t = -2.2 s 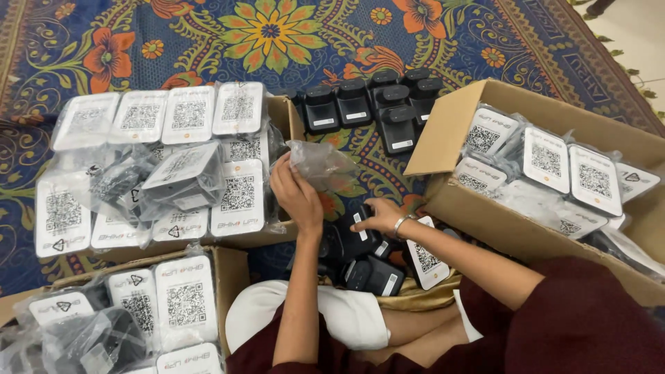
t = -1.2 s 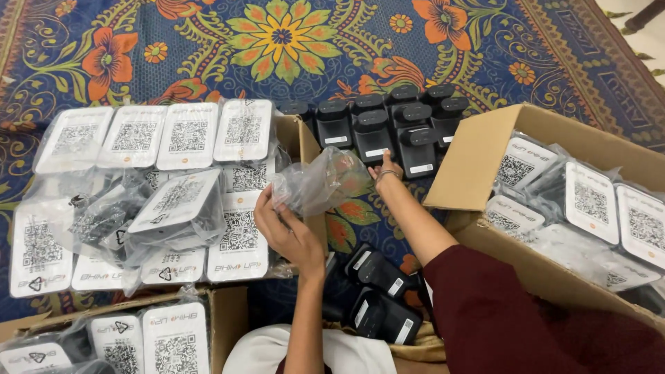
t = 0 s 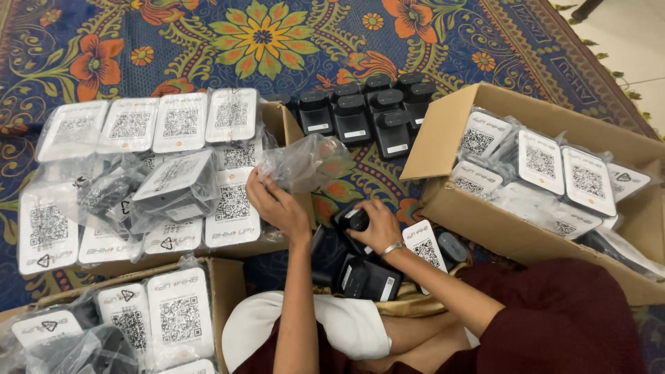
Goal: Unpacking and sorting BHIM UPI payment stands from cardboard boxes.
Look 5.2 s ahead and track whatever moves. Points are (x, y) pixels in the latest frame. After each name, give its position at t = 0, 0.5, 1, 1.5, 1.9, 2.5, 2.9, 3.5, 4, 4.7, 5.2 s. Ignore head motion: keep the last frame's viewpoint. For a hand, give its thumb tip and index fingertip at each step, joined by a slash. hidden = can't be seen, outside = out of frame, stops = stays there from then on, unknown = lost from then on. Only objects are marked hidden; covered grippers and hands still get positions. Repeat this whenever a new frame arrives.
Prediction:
clear plastic bag: (303, 163) (307, 163) (308, 164) (308, 172) (307, 170) (276, 184) (271, 193) (297, 181) (295, 169) (303, 185) (314, 205)
black QR payment stand: (355, 228) (358, 136) (358, 138) (365, 151) stops
black QR payment stand: (321, 249) (321, 249) (321, 249) (321, 249) (321, 249) (314, 253) (344, 244) (335, 147) (321, 125) (319, 131) (319, 131)
black QR payment stand: (424, 250) (424, 250) (424, 250) (424, 250) (424, 250) (424, 250) (424, 250) (424, 250) (424, 250) (424, 250) (402, 276)
left hand: (266, 178)/(260, 167) (269, 177)/(265, 167) (273, 175)/(269, 166) (273, 176)/(271, 167) (267, 177)/(262, 166) (225, 218)/(215, 201) (219, 234)/(215, 221) (261, 211)/(259, 200) (268, 195)/(265, 183) (268, 199)/(265, 188) (278, 206)/(276, 197)
right hand: (352, 233)/(357, 209) (349, 133)/(366, 116) (347, 138)/(377, 115) (348, 210)/(352, 179) (349, 211)/(352, 178) (322, 255)/(306, 245) (361, 237)/(360, 222) (344, 165)/(343, 164) (328, 145)/(329, 144) (346, 200)/(344, 193) (377, 286)/(386, 235)

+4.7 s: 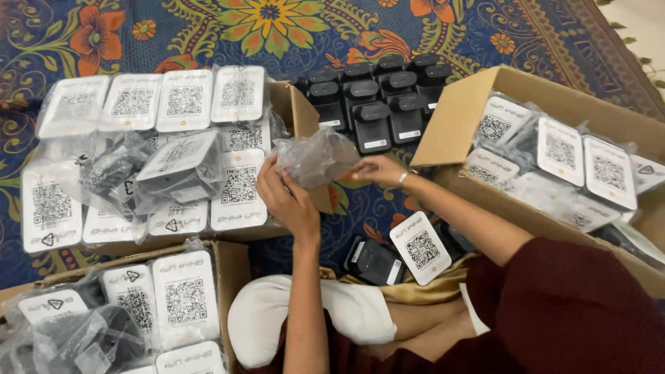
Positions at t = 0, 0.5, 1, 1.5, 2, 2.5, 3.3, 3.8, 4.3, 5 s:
clear plastic bag: (316, 158) (326, 177) (324, 182) (320, 182) (314, 156) (311, 149) (354, 183) (357, 214) (356, 220) (367, 210)
black QR payment stand: (421, 248) (407, 249) (376, 203) (371, 207) (359, 148) (341, 133) (330, 146) stops
black QR payment stand: (453, 237) (453, 237) (453, 237) (453, 237) (453, 237) (453, 237) (453, 237) (453, 237) (452, 273) (443, 159)
open cardboard box: (551, 175) (551, 175) (551, 175) (551, 175) (551, 175) (551, 175) (550, 193) (579, 205) (595, 205) (595, 205)
left hand: (282, 170)/(279, 159) (291, 178)/(289, 169) (290, 184)/(287, 172) (283, 188)/(278, 177) (264, 192)/(258, 180) (264, 185)/(259, 174) (331, 201)/(329, 190) (345, 223)/(349, 211) (351, 225)/(352, 216) (362, 229)/(367, 214)
right hand: (355, 178)/(353, 172) (384, 262)/(393, 213) (394, 187)/(390, 183) (352, 230)/(391, 199) (335, 170)/(374, 139) (337, 147)/(356, 125) (439, 177)/(435, 170) (475, 218)/(476, 211) (456, 263)/(463, 242) (446, 151)/(437, 129)

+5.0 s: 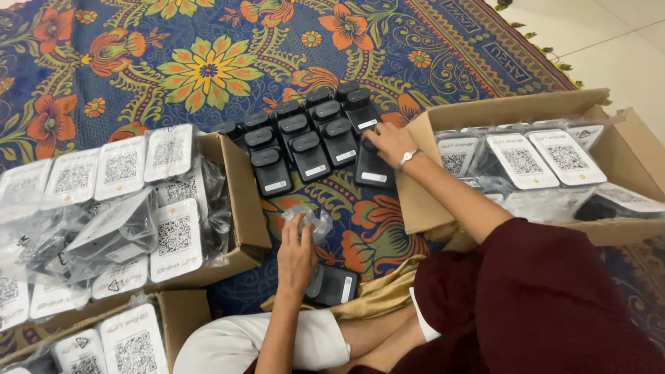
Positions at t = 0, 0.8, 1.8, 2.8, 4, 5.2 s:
clear plastic bag: (310, 221) (311, 213) (299, 220) (304, 217) (426, 195) hidden
black QR payment stand: (375, 161) (370, 116) (378, 124) stops
black QR payment stand: (332, 285) (332, 285) (329, 284) (390, 149) stops
left hand: (309, 239)/(310, 225) (311, 233)/(311, 223) (300, 232)/(297, 223) (304, 237)/(304, 226) (418, 198)/(413, 180) (510, 189)/(517, 176)
right hand: (381, 152)/(367, 135) (374, 116)/(367, 106) (337, 306)/(330, 258) (371, 158)/(404, 151) (423, 208)/(422, 181) (589, 181)/(608, 173)

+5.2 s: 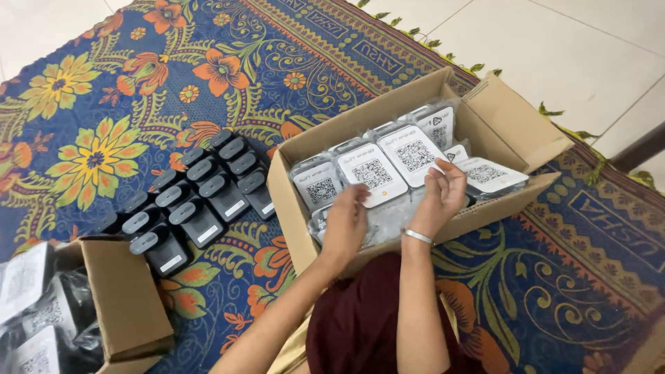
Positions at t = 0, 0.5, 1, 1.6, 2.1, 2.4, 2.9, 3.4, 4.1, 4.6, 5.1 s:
black QR payment stand: (371, 173) (369, 165) (362, 173) (242, 291) (271, 284) (258, 312) (228, 327) (228, 327) (242, 313) (240, 297) (230, 267)
clear plastic bag: (371, 173) (369, 165) (359, 171) (236, 297) (259, 290) (256, 302) (192, 284) (270, 234) hidden hidden hidden
left hand: (359, 206)/(364, 189) (374, 174)/(347, 181) (361, 180)/(334, 159) (209, 271)/(218, 258) (223, 305)/(222, 304) (201, 305)/(206, 302) (193, 303)/(192, 287) (235, 301)/(233, 276) (254, 318)/(225, 287) (260, 310)/(222, 280) (237, 290)/(243, 272)
right hand: (427, 176)/(439, 164) (378, 175)/(382, 163) (369, 168)/(374, 157) (252, 272)/(245, 272) (288, 258)/(286, 262) (275, 274)/(278, 268) (208, 278)/(206, 273) (285, 245)/(288, 228) (355, 223)/(374, 225) (243, 315)/(247, 258) (236, 297)/(255, 234)

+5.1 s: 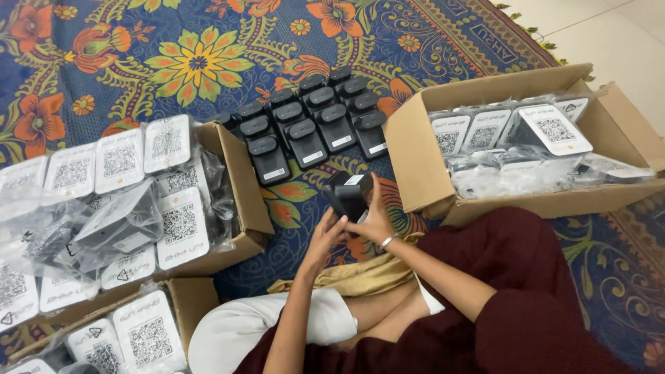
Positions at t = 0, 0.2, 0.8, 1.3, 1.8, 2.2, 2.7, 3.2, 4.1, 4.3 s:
black QR payment stand: (348, 194) (377, 158) (385, 149) (378, 153) stops
black QR payment stand: (448, 137) (448, 137) (448, 137) (448, 137) (448, 137) (442, 143) (438, 134) (396, 169) (317, 220) (315, 225)
clear plastic bag: (448, 137) (448, 137) (448, 137) (448, 137) (448, 137) (442, 144) (438, 134) (395, 169) (338, 214) (336, 223)
left hand: (342, 219)/(341, 207) (348, 223)/(348, 209) (350, 221)/(353, 213) (345, 226)/(348, 220) (356, 214)/(351, 207) (450, 138)/(442, 115) (448, 157)/(449, 124) (378, 165)/(358, 155) (282, 228)/(299, 221) (280, 230)/(295, 225)
right hand: (341, 225)/(375, 172) (368, 184)/(402, 145) (370, 166)/(400, 143) (370, 180)/(388, 154) (436, 144)/(435, 130) (493, 127)/(494, 116) (493, 126)/(495, 115) (445, 146)/(423, 158) (375, 195)/(363, 194) (365, 212)/(352, 204)

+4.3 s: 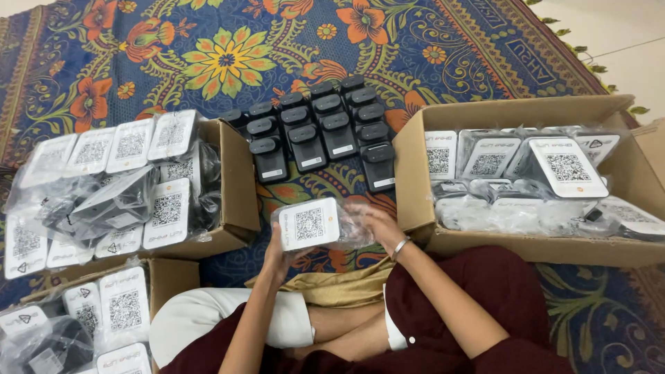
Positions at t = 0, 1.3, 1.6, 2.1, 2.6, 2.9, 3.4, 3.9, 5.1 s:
black QR payment stand: (309, 223) (352, 158) (350, 154) (347, 150) (355, 149) stops
clear plastic bag: (330, 224) (309, 208) (315, 210) (313, 211) (320, 231) (343, 217) (512, 179) (485, 205) hidden
QR payment stand in plastic wrap: (567, 167) (567, 167) (567, 167) (567, 167) (567, 167) (567, 167) (567, 167) (571, 150) (389, 218)
left hand: (275, 224)/(293, 221) (273, 219)/(279, 209) (278, 219)/(285, 211) (279, 219)/(285, 211) (285, 220)/(294, 212) (324, 210)/(334, 202) (528, 174)/(530, 147) (540, 226)/(526, 223) (354, 202)/(361, 197)
right hand: (357, 218)/(347, 208) (363, 177)/(345, 162) (359, 176)/(345, 155) (351, 172)/(343, 148) (340, 226)/(341, 198) (349, 224)/(349, 190) (537, 172)/(534, 173) (545, 164)/(616, 142) (415, 194)/(390, 196)

